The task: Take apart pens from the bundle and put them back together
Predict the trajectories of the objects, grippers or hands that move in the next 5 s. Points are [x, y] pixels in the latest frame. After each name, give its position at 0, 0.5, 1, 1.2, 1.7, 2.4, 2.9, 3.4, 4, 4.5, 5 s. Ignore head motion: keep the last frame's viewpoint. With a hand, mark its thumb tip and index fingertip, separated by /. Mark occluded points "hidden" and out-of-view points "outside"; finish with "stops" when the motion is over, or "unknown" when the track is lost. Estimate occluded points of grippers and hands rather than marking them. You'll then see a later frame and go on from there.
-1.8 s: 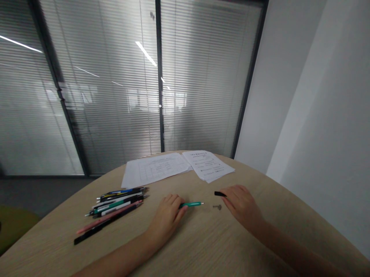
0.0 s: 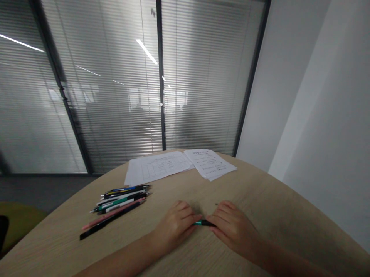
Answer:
green click pen: [197, 223] [189, 206] [187, 203] [189, 204] [189, 207] [190, 208] [190, 208] [193, 212] [187, 204] [191, 210] [193, 212]
black rubber pen grip: [206, 223] [199, 201] [196, 197] [198, 202] [199, 204] [200, 205] [200, 206] [203, 210] [197, 198] [202, 206] [203, 209]
left hand: [198, 223]/[204, 219] [191, 208]/[196, 205] [188, 205]/[192, 204] [188, 207]/[194, 204] [189, 209]/[194, 208] [190, 210]/[194, 210] [189, 211]/[194, 210] [192, 214]/[198, 213] [188, 207]/[192, 206] [192, 212]/[195, 212] [193, 214]/[197, 213]
right hand: [210, 223]/[206, 224] [219, 202]/[218, 194] [224, 204]/[221, 207] [224, 202]/[222, 205] [223, 199]/[220, 203] [223, 201]/[220, 204] [221, 203]/[219, 207] [217, 209]/[214, 213] [223, 205]/[218, 205] [215, 208]/[213, 205] [216, 208]/[213, 207]

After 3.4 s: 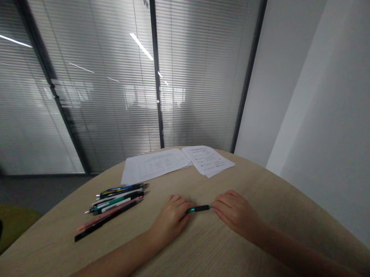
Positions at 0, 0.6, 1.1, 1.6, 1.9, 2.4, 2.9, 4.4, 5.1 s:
green click pen: [191, 210] [185, 202] [190, 207] [191, 209] [192, 211] [193, 214] [197, 217] [194, 212] [195, 216]
black rubber pen grip: [201, 208] [195, 196] [200, 203] [201, 206] [202, 207] [203, 210] [205, 215] [203, 211] [204, 215]
silver pen tip cone: hidden [219, 200] [214, 201] [213, 202] [213, 204] [213, 206] [215, 214] [213, 208] [213, 211]
left hand: [191, 212]/[196, 210] [186, 205]/[190, 204] [190, 210]/[194, 210] [191, 212]/[195, 211] [191, 214]/[196, 213] [192, 215]/[197, 214] [193, 218]/[200, 215] [192, 214]/[197, 211] [191, 216]/[196, 215]
right hand: [215, 206]/[212, 211] [221, 202]/[217, 202] [213, 205]/[211, 202] [214, 205]/[211, 204] [214, 208]/[210, 207] [213, 209]/[210, 208] [212, 205]/[219, 225] [214, 210]/[213, 213] [211, 210]/[218, 224]

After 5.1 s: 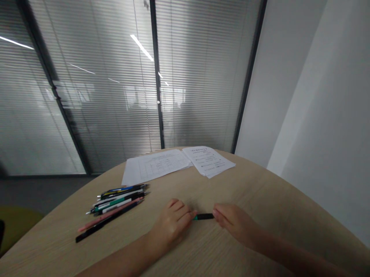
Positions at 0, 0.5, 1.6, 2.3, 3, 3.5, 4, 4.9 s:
green click pen: [195, 217] [195, 215] [194, 198] [175, 209] [173, 202] [173, 202] [183, 215] [241, 180]
black rubber pen grip: [205, 216] [204, 214] [206, 203] [182, 223] [180, 213] [181, 213] [191, 228] hidden
silver pen tip cone: [214, 212] [214, 213] [216, 206] [187, 235] [187, 222] [188, 223] [198, 240] hidden
left hand: [191, 217]/[197, 216] [192, 215]/[197, 214] [180, 189]/[190, 192] [168, 176]/[163, 199] [161, 172]/[158, 193] [158, 172]/[159, 194] [169, 179]/[169, 206] [188, 199]/[196, 201]
right hand: [212, 211]/[219, 225] [212, 216]/[213, 215] [215, 209]/[214, 213] [226, 190]/[221, 192] [220, 200]/[216, 201] [218, 202]/[215, 204] [211, 216]/[204, 215] [249, 182]/[245, 182]

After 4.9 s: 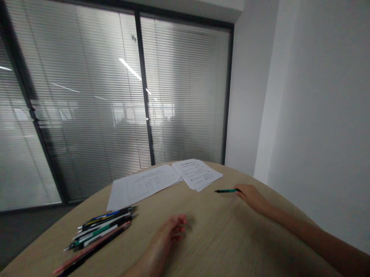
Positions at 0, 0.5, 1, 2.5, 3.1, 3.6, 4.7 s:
green click pen: [228, 191] [239, 178] stops
green click pen: [98, 232] [98, 232] [98, 232] [98, 232] [101, 223] [177, 218] [212, 198]
silver pen tip cone: hidden hidden hidden hidden [132, 206] [159, 192] [197, 213]
left hand: [179, 217]/[186, 219] [190, 242]/[192, 248] [191, 248]/[194, 255] [106, 230]/[114, 227] [109, 221]/[113, 221] [172, 202]/[171, 202] [185, 226]/[191, 231]
right hand: [237, 192]/[234, 193] [246, 178]/[244, 179] [240, 179]/[241, 177] [210, 212]/[205, 209] [210, 212]/[204, 209] [208, 218]/[198, 209] [220, 183]/[219, 188]

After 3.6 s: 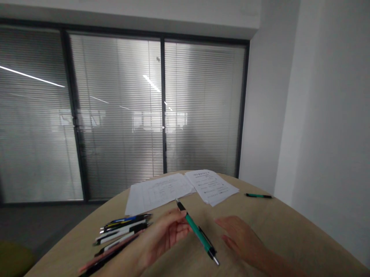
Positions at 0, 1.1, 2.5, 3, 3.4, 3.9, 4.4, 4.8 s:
green click pen: [197, 232] [232, 215] [236, 251] [225, 262] [225, 257] [217, 233] [212, 236] [203, 231]
silver pen tip cone: [177, 201] [214, 229] hidden hidden hidden hidden hidden hidden
left hand: [190, 213]/[189, 214] [201, 242]/[207, 249] outside unknown
right hand: [225, 236]/[214, 225] [240, 199]/[239, 204] [229, 216]/[227, 224] [222, 231]/[217, 239] [228, 219]/[217, 241] [215, 249]/[212, 253] [218, 240]/[216, 251] [222, 229]/[218, 231]

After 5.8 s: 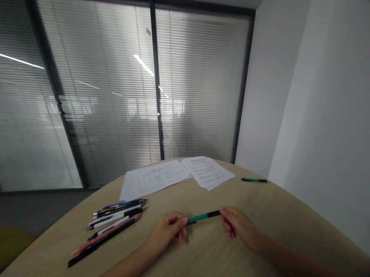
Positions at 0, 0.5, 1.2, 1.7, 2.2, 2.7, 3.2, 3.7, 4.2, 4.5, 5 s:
green click pen: [199, 218] [200, 213] [199, 213] [198, 216] [198, 216] [199, 213] [199, 213] [198, 214] [197, 213] [198, 214] [193, 211]
left hand: [190, 218]/[187, 227] [189, 214]/[184, 221] [188, 212]/[183, 224] [190, 219]/[187, 221] [188, 213]/[190, 219] [186, 209]/[183, 225] [184, 207]/[188, 210] [187, 211]/[184, 221] [183, 208]/[184, 202] [189, 218]/[187, 220] [182, 206]/[181, 220]

